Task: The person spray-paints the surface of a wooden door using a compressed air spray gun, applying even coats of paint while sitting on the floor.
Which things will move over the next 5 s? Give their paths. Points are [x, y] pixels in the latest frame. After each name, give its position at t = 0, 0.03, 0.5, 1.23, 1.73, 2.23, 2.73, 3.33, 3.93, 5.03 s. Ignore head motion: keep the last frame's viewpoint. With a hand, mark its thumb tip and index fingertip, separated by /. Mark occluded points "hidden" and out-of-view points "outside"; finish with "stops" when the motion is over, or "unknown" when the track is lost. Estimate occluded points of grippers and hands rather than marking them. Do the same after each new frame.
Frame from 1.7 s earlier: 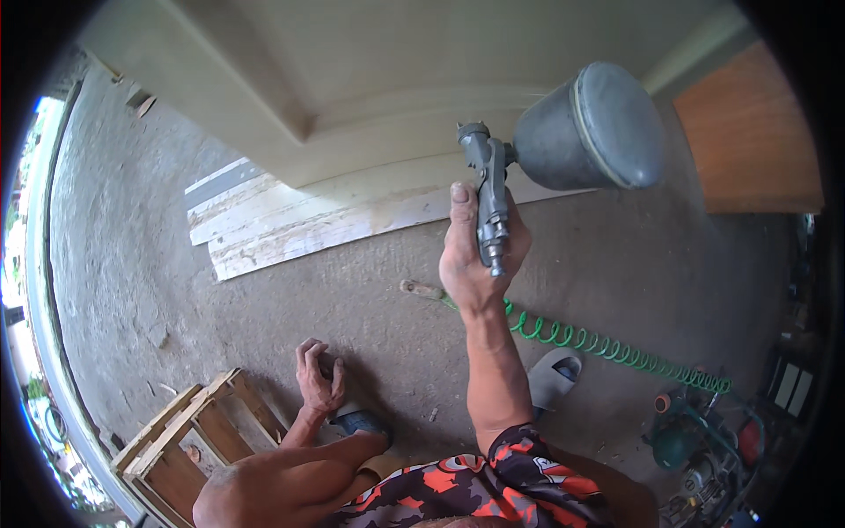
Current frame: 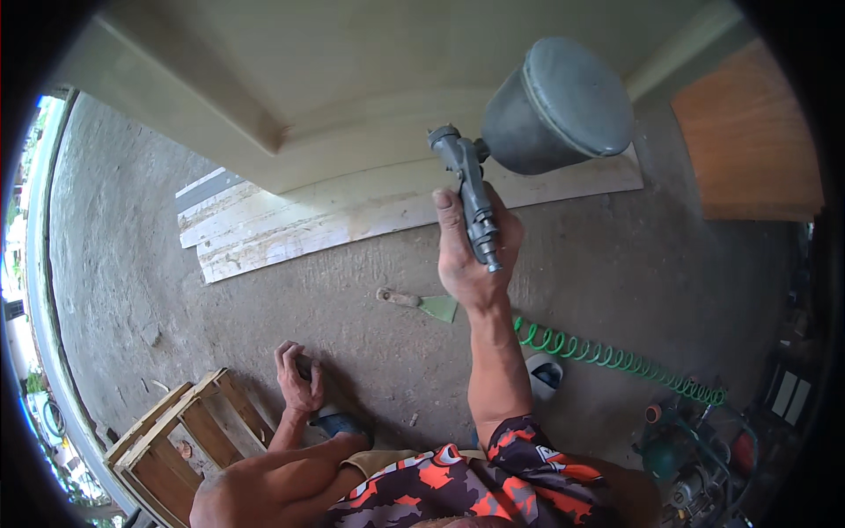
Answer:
metal paint spray gun with cup: [512, 136] [525, 137] [649, 149] [714, 160] [704, 166] [620, 153] [396, 179] [220, 243] [354, 165] [673, 152]
left hand: [315, 365]/[302, 346] [314, 364]/[302, 346] [307, 364]/[297, 344] [304, 363]/[294, 342] [306, 365]/[295, 344] [315, 364]/[304, 347] [321, 366]/[309, 349] [337, 379]/[316, 349] [317, 366]/[308, 349] [307, 364]/[292, 342]
right hand: [432, 193]/[447, 216] [449, 190]/[462, 215] [603, 178]/[594, 193] [694, 172]/[684, 185] [677, 173]/[667, 193] [556, 176]/[552, 202] [312, 223]/[330, 238] [224, 277]/[225, 272] [288, 235]/[308, 242] [635, 173]/[628, 191]

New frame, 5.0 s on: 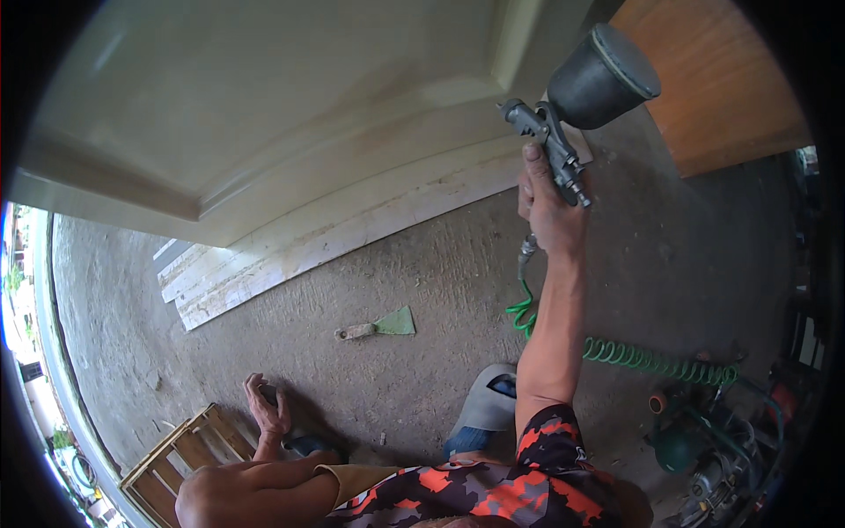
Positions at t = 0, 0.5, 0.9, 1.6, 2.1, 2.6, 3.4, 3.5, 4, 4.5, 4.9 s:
metal paint spray gun with cup: [572, 103] [637, 98] [646, 103] [468, 135] [256, 231] [179, 299] [262, 201] [283, 187] [448, 125] [573, 104] [630, 104]
left hand: [279, 394]/[262, 376] [277, 394]/[260, 375] [277, 394]/[260, 375] [284, 392]/[268, 378] [289, 393]/[272, 379] [298, 398]/[272, 376] [285, 392]/[269, 378] [284, 393]/[268, 378] [280, 392]/[264, 376] stops
right hand: [524, 144]/[527, 168] [610, 118]/[608, 139] [612, 114]/[611, 140] [401, 184]/[410, 204] [214, 277]/[233, 286] [185, 325]/[188, 314] [226, 265]/[248, 277] [243, 254]/[267, 269] [388, 185]/[404, 207] [528, 141]/[530, 161] [600, 126]/[600, 150]

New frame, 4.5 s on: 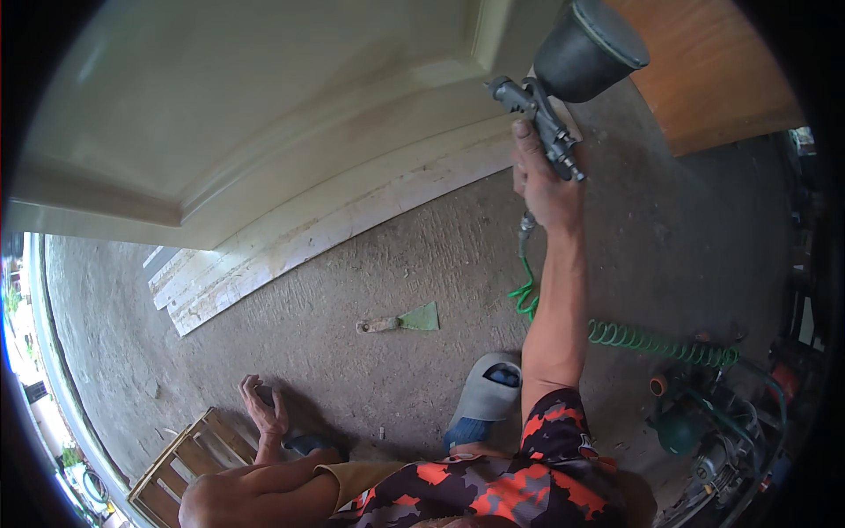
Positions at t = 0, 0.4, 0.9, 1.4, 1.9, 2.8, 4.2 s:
metal paint spray gun with cup: [557, 82] [618, 81] [614, 87] [463, 137] [251, 246] [244, 255] [598, 125]
right hand: [512, 122]/[514, 143] [587, 104]/[588, 129] [574, 110]/[566, 133] [400, 191]/[414, 209] [221, 298]/[233, 294] [223, 303]/[232, 294] [557, 150]/[550, 162]

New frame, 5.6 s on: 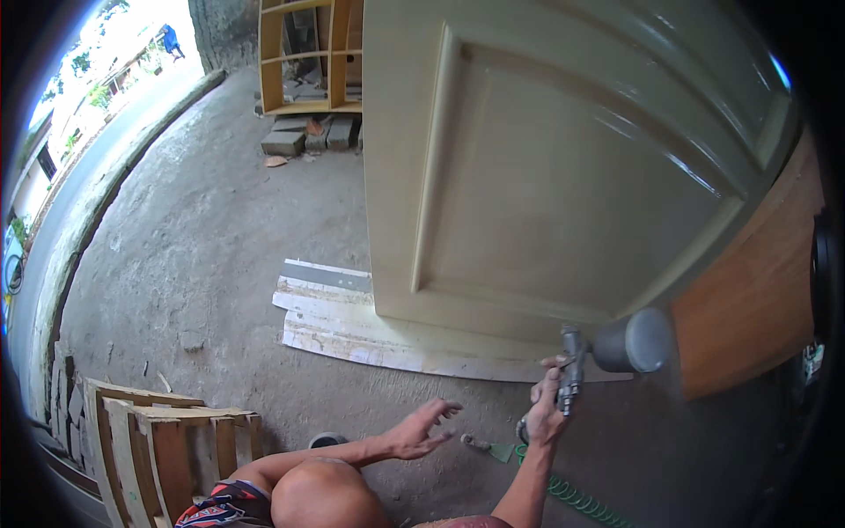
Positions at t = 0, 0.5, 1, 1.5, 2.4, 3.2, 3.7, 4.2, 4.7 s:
metal paint spray gun with cup: [605, 351] [528, 354] [530, 365] [545, 361] [552, 371] [549, 369] [544, 370] [564, 369] [492, 353]
left hand: [446, 433]/[451, 408] [466, 464]/[476, 453] [453, 460]/[466, 435] [471, 446]/[476, 435] [482, 450]/[492, 444] [484, 446]/[490, 444] [478, 440]/[486, 437] [415, 349]/[406, 344] [356, 480]/[355, 478]
right hand: [548, 368]/[549, 358] [483, 405]/[486, 389] [483, 413]/[490, 400] [495, 418]/[493, 406] [503, 418]/[495, 405] [500, 419]/[494, 406] [497, 415]/[491, 401] [514, 410]/[509, 399] [459, 415]/[466, 404]

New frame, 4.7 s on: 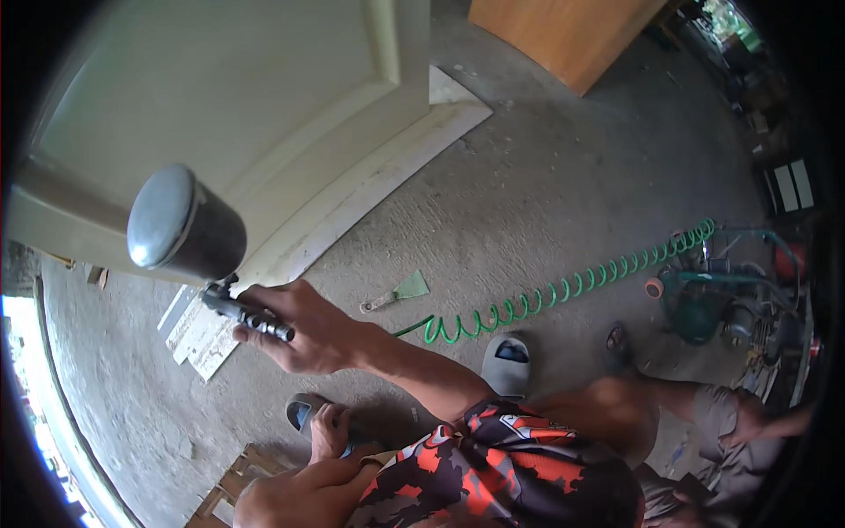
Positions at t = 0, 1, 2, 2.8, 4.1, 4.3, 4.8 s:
metal paint spray gun with cup: [209, 256] [203, 249] [207, 246] [224, 227] [251, 217] [251, 215] [241, 223]
right hand: [237, 333]/[244, 314] [240, 330]/[251, 311] [243, 329]/[258, 311] [253, 312]/[269, 298] [264, 302]/[270, 288] [263, 300]/[270, 286] [256, 303]/[263, 290]

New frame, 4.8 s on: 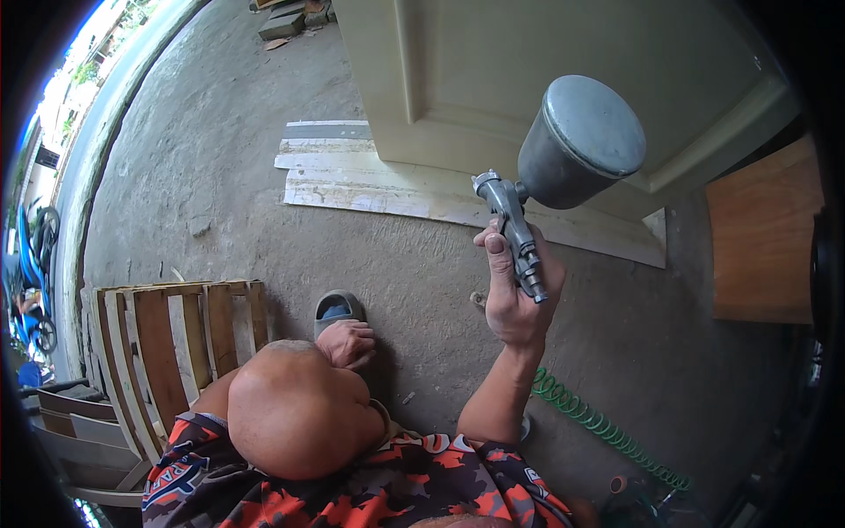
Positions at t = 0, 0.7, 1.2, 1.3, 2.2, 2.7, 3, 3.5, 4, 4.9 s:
metal paint spray gun with cup: [545, 177] [537, 175] [535, 176] [535, 177] [522, 168] [528, 168] [530, 168] [529, 166] [510, 160] [494, 159]
right hand: [488, 235]/[494, 229] [479, 231]/[486, 228] [481, 233]/[480, 231] [482, 233]/[482, 231] [480, 236]/[490, 225] [485, 239]/[499, 228] [484, 240]/[499, 228] [483, 241]/[498, 228] [470, 242]/[486, 229] [453, 244]/[469, 221]

